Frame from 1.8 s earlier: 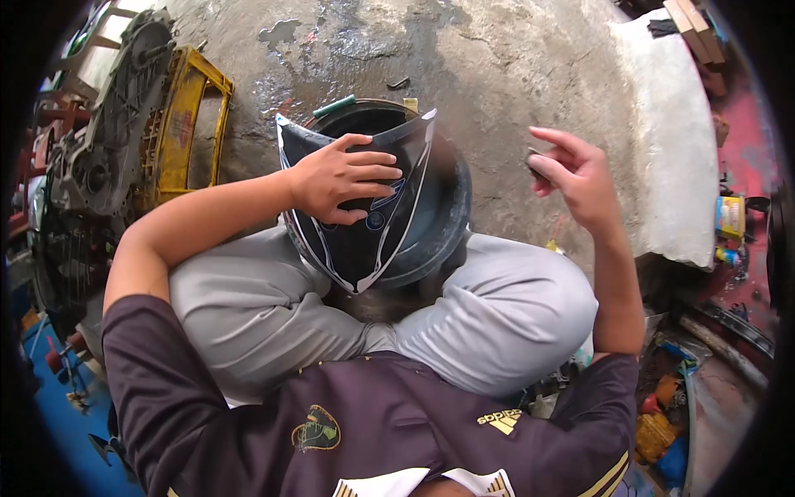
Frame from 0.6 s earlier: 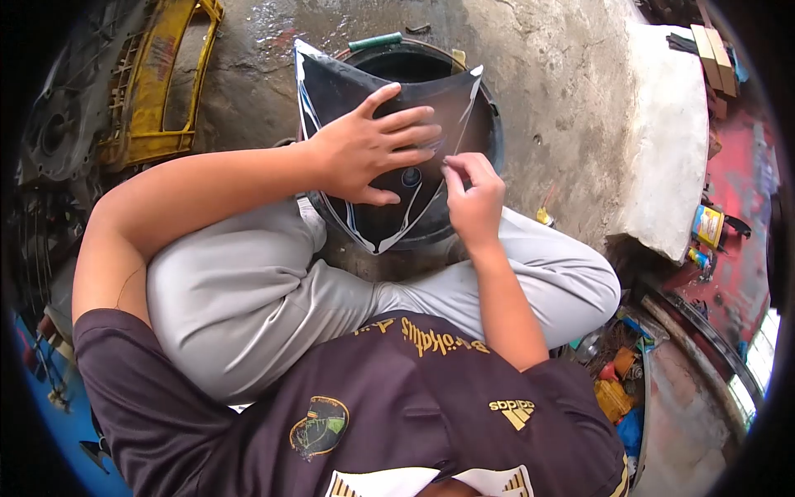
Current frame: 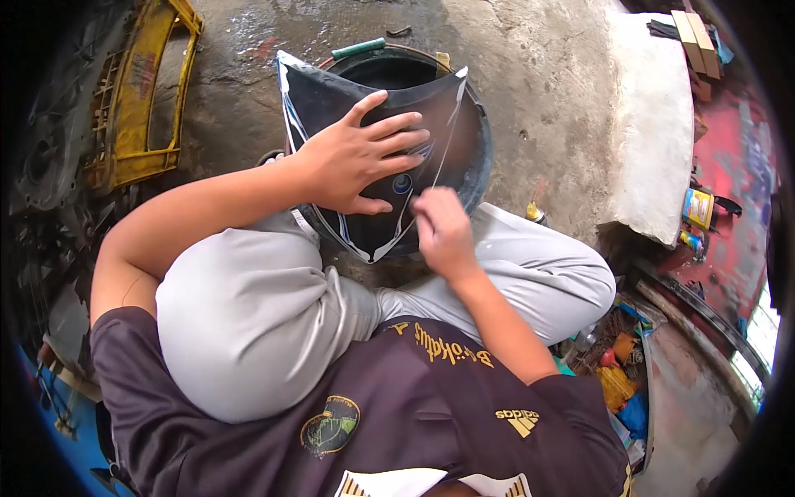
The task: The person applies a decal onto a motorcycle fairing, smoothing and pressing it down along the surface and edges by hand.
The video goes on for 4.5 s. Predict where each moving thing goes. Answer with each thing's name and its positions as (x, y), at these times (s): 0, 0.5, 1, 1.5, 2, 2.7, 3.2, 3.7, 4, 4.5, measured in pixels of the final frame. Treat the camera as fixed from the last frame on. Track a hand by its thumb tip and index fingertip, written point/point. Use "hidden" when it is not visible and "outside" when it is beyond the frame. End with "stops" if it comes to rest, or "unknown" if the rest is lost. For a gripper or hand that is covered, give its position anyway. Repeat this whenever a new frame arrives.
black motorcycle fairing with white stripes: (375, 155) (369, 157) (389, 198) (391, 176) (384, 164) (382, 163) (384, 163) stops
small dark sandpaper piece: (415, 203) (421, 192) (486, 124) (449, 171) (415, 216) hidden hidden hidden hidden hidden
left hand: (385, 207)/(418, 161) (384, 204)/(420, 160) (410, 85)/(446, 14) (429, 114)/(403, 47) (405, 173)/(365, 112) (401, 169)/(362, 119) unknown
right hand: (421, 209)/(420, 200) (431, 186)/(430, 181) (490, 129)/(492, 119) (449, 176)/(452, 165) (419, 223)/(421, 210) (419, 198)/(422, 191) (422, 195)/(421, 186) (416, 204)/(415, 195) (418, 197)/(415, 189) (419, 191)/(417, 183)

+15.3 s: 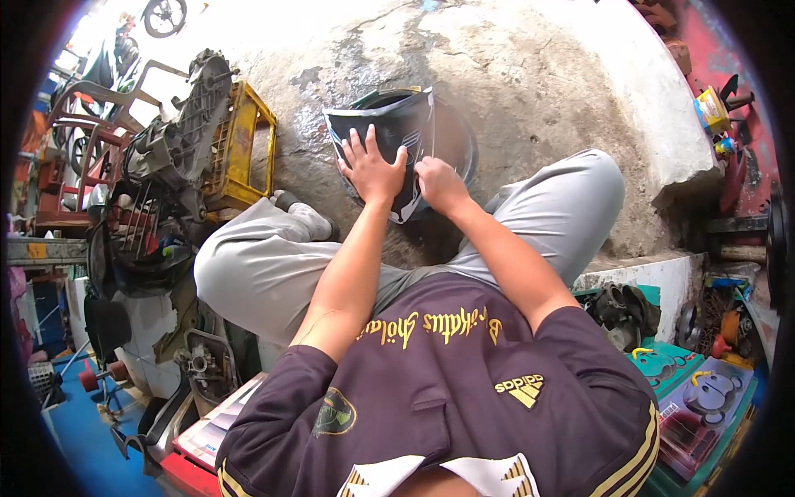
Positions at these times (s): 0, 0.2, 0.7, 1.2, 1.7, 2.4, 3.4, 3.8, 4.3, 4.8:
right hand: (421, 173)/(420, 174) (419, 170)/(420, 171) (422, 171)/(421, 171) (419, 184)/(417, 182) (421, 191)/(418, 186) (421, 195)/(421, 196) (423, 191)/(420, 191) (420, 192)/(418, 190) (419, 186)/(417, 183) (420, 191)/(417, 183)

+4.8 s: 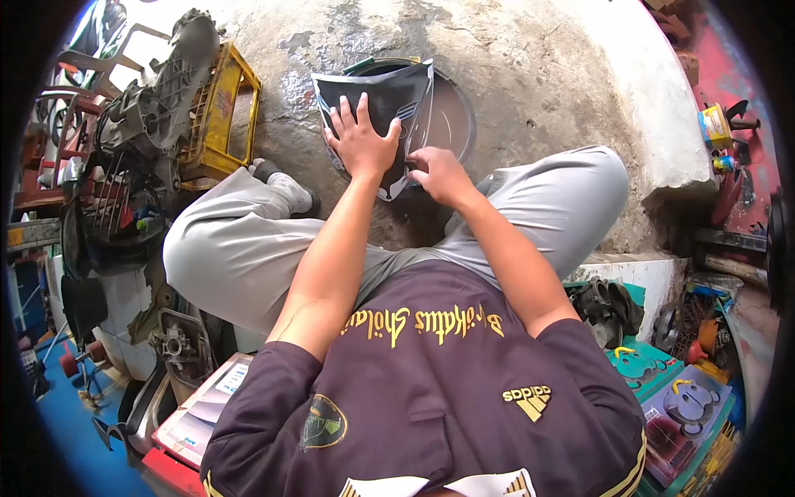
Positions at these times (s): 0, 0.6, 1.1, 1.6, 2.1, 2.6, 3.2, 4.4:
right hand: (412, 168)/(409, 159) (417, 140)/(422, 149) (413, 143)/(421, 150) (411, 148)/(419, 153) (410, 155)/(418, 156) (411, 156)/(416, 154) (410, 153)/(415, 150) (412, 149)/(418, 149)

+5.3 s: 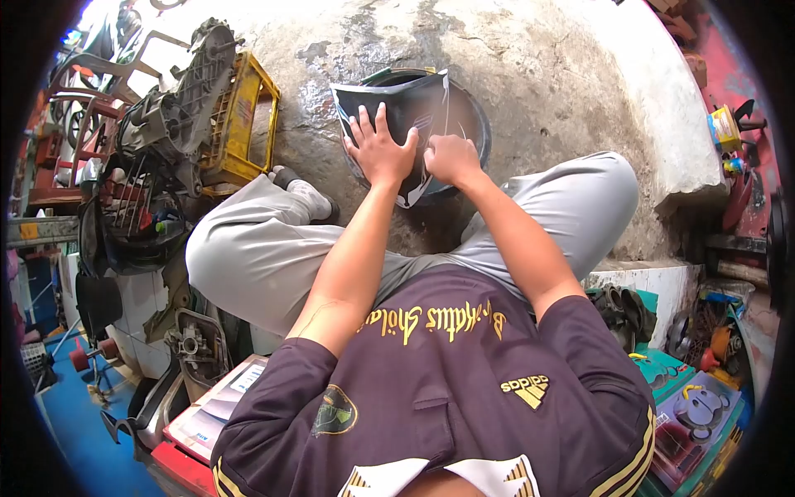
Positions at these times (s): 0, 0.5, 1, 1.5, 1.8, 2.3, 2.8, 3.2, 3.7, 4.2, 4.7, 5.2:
black motorcycle fairing with white stripes: (399, 123) (399, 123) (399, 122) (400, 122) (402, 122) (404, 125) (405, 125) hidden hidden hidden (404, 123) (435, 117)
small dark sandpaper piece: hidden hidden hidden hidden hidden hidden hidden hidden hidden hidden (496, 59) (516, 64)
right hand: (429, 153)/(432, 154) (431, 152)/(434, 153) (432, 162)/(434, 161) (427, 163)/(434, 166) (431, 158)/(430, 158) (433, 159)/(434, 160) (434, 158)/(434, 156) (439, 153)/(438, 150) (431, 160)/(432, 160) (443, 164)/(449, 158) (499, 65)/(508, 60) (514, 70)/(520, 71)

